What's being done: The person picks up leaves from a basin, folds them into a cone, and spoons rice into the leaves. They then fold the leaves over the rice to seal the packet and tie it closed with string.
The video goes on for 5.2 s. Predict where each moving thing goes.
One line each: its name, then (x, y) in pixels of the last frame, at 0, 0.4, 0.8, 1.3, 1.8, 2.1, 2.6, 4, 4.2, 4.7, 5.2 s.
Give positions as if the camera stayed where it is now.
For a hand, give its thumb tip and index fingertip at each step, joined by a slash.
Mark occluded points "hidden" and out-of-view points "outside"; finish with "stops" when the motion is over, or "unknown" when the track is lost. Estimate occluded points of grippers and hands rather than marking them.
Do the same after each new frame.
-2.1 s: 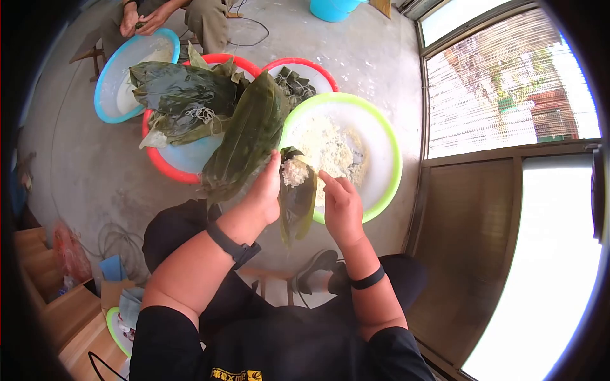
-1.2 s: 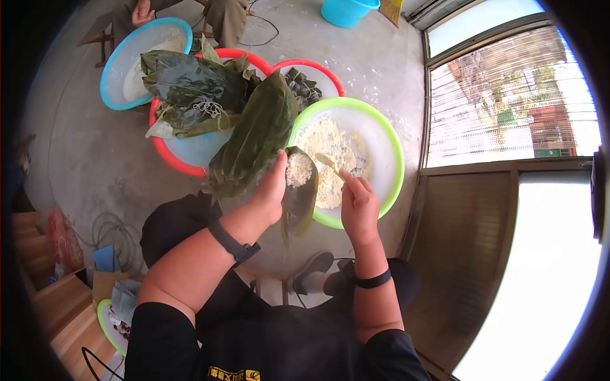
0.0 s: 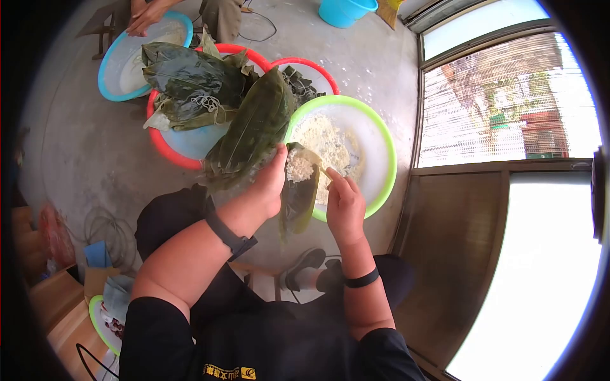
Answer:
bamboo leaf cone filled with rice: (300, 183) (293, 184) (287, 186) (292, 185) (294, 182) (294, 182) (291, 180) (293, 190) (287, 191) (265, 201) (289, 225)
small yellow spoon: (314, 160) (301, 171) (297, 155) (300, 167) (303, 175) (303, 184) (338, 153) hidden hidden hidden hidden
left hand: (281, 145)/(302, 154) (271, 142)/(297, 152) (264, 141)/(294, 152) (269, 140)/(297, 152) (270, 138)/(301, 150) (269, 139)/(298, 149) (266, 140)/(294, 150) (273, 147)/(293, 161) (263, 147)/(292, 158) (237, 152)/(272, 166) (282, 185)/(308, 190)
right hand: (334, 186)/(330, 172) (324, 191)/(318, 177) (324, 181)/(316, 167) (326, 182)/(318, 171) (325, 193)/(319, 182) (327, 197)/(321, 186) (342, 180)/(344, 165) (320, 173)/(320, 158) (317, 175)/(316, 157) (307, 179)/(313, 157) (311, 209)/(306, 180)

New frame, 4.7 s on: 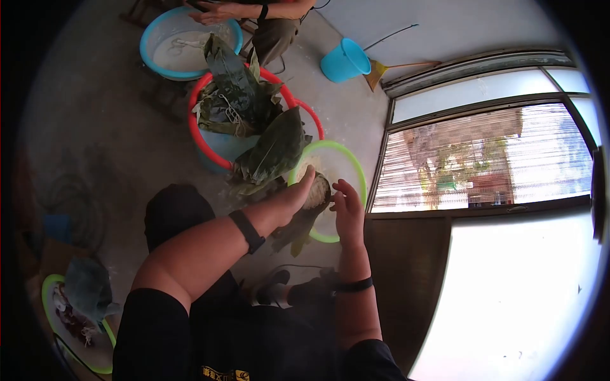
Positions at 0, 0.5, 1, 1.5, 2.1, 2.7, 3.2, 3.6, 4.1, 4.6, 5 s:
bamboo leaf cone filled with rice: (311, 203) (316, 225) (341, 229) (340, 226) (342, 219) (346, 217) (351, 214) (359, 207) (354, 204) stops
left hand: (312, 163)/(312, 181) (330, 193)/(330, 203) (339, 191)/(346, 210) (350, 202)/(348, 209) (347, 191)/(351, 203) (336, 182)/(347, 198) (344, 190)/(345, 198) (357, 198)/(351, 196) (358, 199)/(351, 196) (353, 202)/(346, 194) (352, 207)/(347, 198)
right hand: (337, 194)/(340, 181) (333, 216)/(330, 196) (358, 213)/(349, 202) (355, 212)/(345, 204) (362, 226)/(371, 213) (354, 239)/(355, 231) (363, 220)/(363, 218) (366, 202)/(364, 200) (358, 198)/(359, 192) (355, 198)/(361, 196) (363, 202)/(358, 198)

